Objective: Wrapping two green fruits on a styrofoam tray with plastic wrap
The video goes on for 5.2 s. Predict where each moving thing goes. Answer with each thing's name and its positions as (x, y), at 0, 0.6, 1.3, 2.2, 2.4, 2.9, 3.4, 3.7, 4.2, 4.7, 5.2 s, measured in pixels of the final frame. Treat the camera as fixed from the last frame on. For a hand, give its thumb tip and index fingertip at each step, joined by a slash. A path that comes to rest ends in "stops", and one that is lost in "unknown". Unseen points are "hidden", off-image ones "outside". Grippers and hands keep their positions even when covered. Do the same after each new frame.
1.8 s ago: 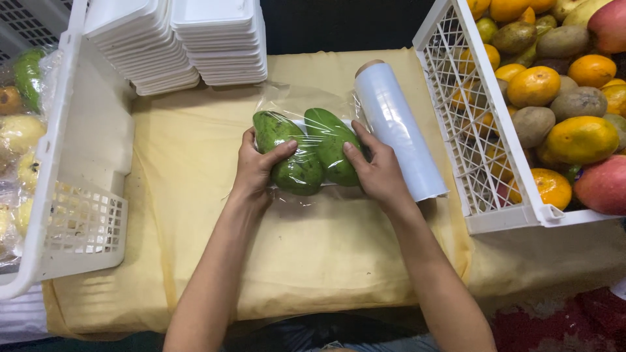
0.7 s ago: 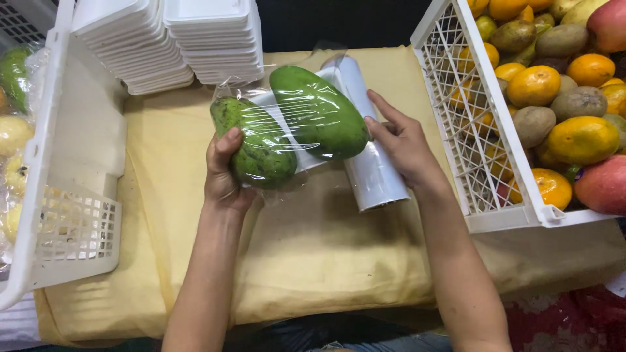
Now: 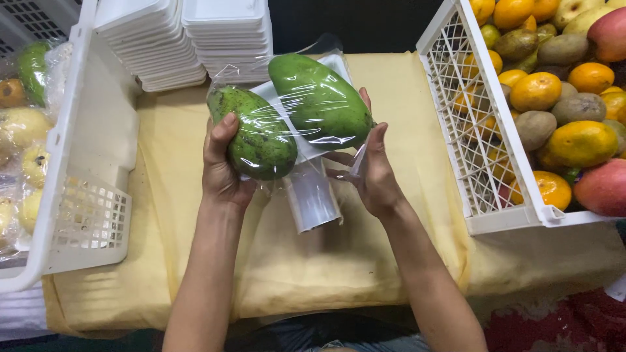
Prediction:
foam tray with two green mangoes: (291, 117) (294, 123) (314, 124) (340, 118) (341, 119) (334, 124) (347, 125) (354, 125) (354, 131) (360, 127) (353, 132)
roll of plastic wrap: (302, 166) (302, 166) (302, 166) (302, 166) (302, 166) (270, 171) (267, 169) (259, 169) (247, 174) (260, 168) (240, 174)
left hand: (237, 114)/(237, 95) (241, 115)/(231, 93) (276, 122)/(236, 89) (243, 123)/(252, 106) (270, 147)/(251, 108) (290, 173)/(289, 169) (279, 165)/(278, 163) (265, 158)/(256, 158) (245, 171)/(269, 175) (302, 172)/(296, 170) (259, 173)/(206, 127)
right hand: (385, 118)/(361, 88) (389, 114)/(357, 74) (386, 91)/(365, 65) (391, 118)/(385, 80) (398, 125)/(389, 98) (393, 123)/(375, 109) (401, 125)/(380, 113) (409, 128)/(389, 119) (406, 128)/(387, 119) (412, 127)/(392, 116) (404, 132)/(387, 119)

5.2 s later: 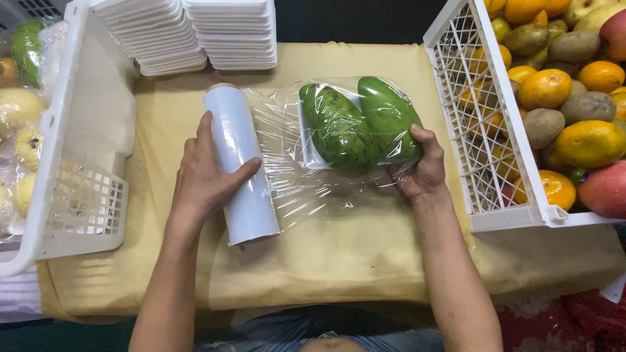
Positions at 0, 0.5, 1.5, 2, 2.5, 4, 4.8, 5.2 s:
foam tray with two green mangoes: (358, 125) (352, 126) (277, 158) (277, 146) stops
roll of plastic wrap: (241, 163) (186, 121) (297, 102) (311, 106) (304, 99) (390, 130) (394, 130) (404, 132)
left hand: (259, 164)/(206, 114) (170, 107)/(150, 58) (297, 93)/(268, 42) (304, 91)/(273, 51) (260, 91)/(267, 69) (307, 188)/(285, 113) (353, 149)/(363, 125) (354, 151)/(366, 129)
right hand: (409, 127)/(392, 113) (401, 130)/(393, 95) (308, 152)/(303, 150) (300, 81)/(302, 54) (286, 88)/(320, 46) (369, 118)/(372, 90) (384, 128)/(391, 91) (401, 126)/(394, 105)

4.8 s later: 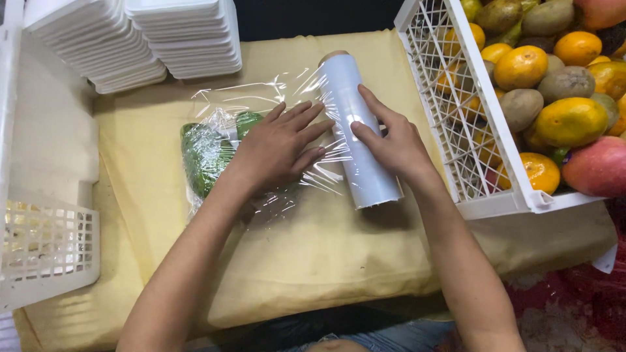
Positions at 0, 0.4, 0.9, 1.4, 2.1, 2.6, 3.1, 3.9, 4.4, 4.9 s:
roll of plastic wrap: (360, 131) (372, 132) (372, 135) (371, 133) (366, 133) (368, 134) (369, 135) (367, 135) (369, 135) (372, 134)
left hand: (325, 151)/(334, 123) (326, 153)/(338, 128) (330, 146)/(334, 140) (323, 131)/(342, 140) (312, 126)/(339, 128) (349, 159)/(358, 146) (337, 168)/(346, 162) (350, 193)/(349, 186) (325, 213)/(322, 217) (356, 133)/(350, 116)
right hand: (355, 125)/(360, 85) (373, 122)/(364, 100) (365, 144)/(352, 120) (360, 144)/(353, 129) (353, 152)/(355, 152) (368, 137)/(366, 98) (356, 130)/(363, 92) (355, 130)/(363, 92) (360, 128)/(367, 92) (371, 115)/(369, 89)

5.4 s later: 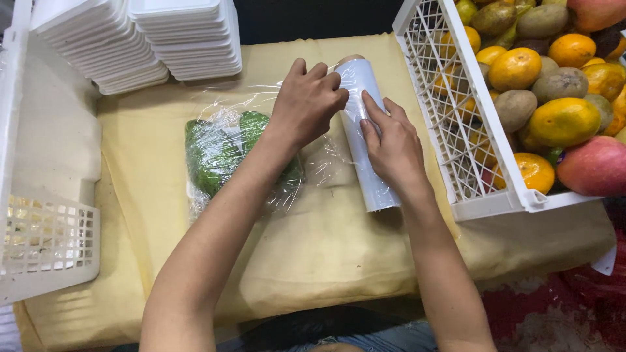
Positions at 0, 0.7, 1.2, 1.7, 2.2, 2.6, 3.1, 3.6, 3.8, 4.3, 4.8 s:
left hand: (327, 95)/(335, 106) (314, 117)/(319, 109) (322, 114)/(341, 120) (322, 111)/(322, 130) (321, 110)/(330, 118) (316, 121)/(334, 130) (312, 121)/(337, 126) (337, 148)/(338, 144) (346, 135)/(342, 140) (342, 108)/(352, 98) (312, 75)/(322, 81)
right hand: (366, 121)/(365, 92) (368, 121)/(353, 95) (366, 124)/(352, 102) (364, 123)/(345, 107) (366, 123)/(354, 130) (370, 125)/(355, 133) (373, 125)/(362, 140) (366, 122)/(361, 118) (367, 122)/(365, 112) (367, 122)/(366, 96) (367, 123)/(365, 97)

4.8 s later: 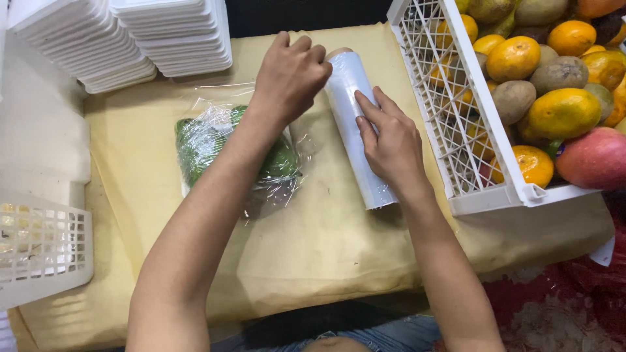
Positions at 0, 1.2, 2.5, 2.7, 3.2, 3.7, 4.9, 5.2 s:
foam tray with two green mangoes: (237, 152) (237, 152) (237, 152) (237, 152) (239, 154) (235, 158) stops
roll of plastic wrap: (360, 129) (376, 127) (421, 117) stops
left hand: (303, 70)/(313, 76) (313, 37)/(310, 14) (281, 80)/(274, 86) (282, 78)/(273, 87) (272, 70)/(264, 78) (249, 72)/(258, 70) (253, 88)/(275, 68) (254, 84)/(275, 73)
right hand: (361, 119)/(358, 92) (387, 111)/(381, 89) (329, 112)/(332, 126) (327, 118)/(331, 131) (319, 122)/(324, 136) (311, 125)/(307, 124) (248, 144)/(273, 89) (239, 163)/(279, 83)

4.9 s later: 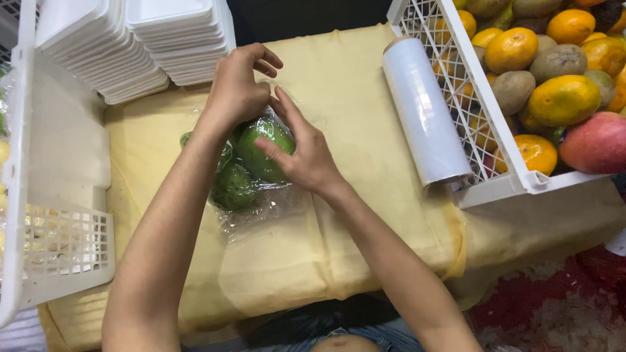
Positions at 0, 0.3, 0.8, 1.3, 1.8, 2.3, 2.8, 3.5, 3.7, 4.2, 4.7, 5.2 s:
foam tray with two green mangoes: (245, 159) (244, 156) (248, 159) (250, 165) (250, 168) (251, 172) (251, 162) (243, 128) (243, 135) (256, 145) (256, 149) (253, 151)
left hand: (260, 89)/(280, 69) (261, 85)/(280, 73) (189, 110)/(187, 99) (195, 122)/(197, 131) (194, 125)/(190, 110) (193, 137)/(214, 135) (172, 113)/(175, 95) (243, 144)/(203, 131) (243, 151)/(201, 129) (256, 170)/(211, 132) (251, 169)/(214, 133) (243, 170)/(213, 131)
right hand: (257, 140)/(278, 88) (249, 158)/(284, 82) (260, 164)/(279, 99) (269, 134)/(272, 111) (269, 113)/(277, 122) (260, 128)/(239, 123) (243, 130)/(257, 120) (298, 101)/(292, 111) (301, 71)/(297, 60) (304, 79)/(301, 75) (318, 85)/(297, 76) (301, 124)/(303, 82)

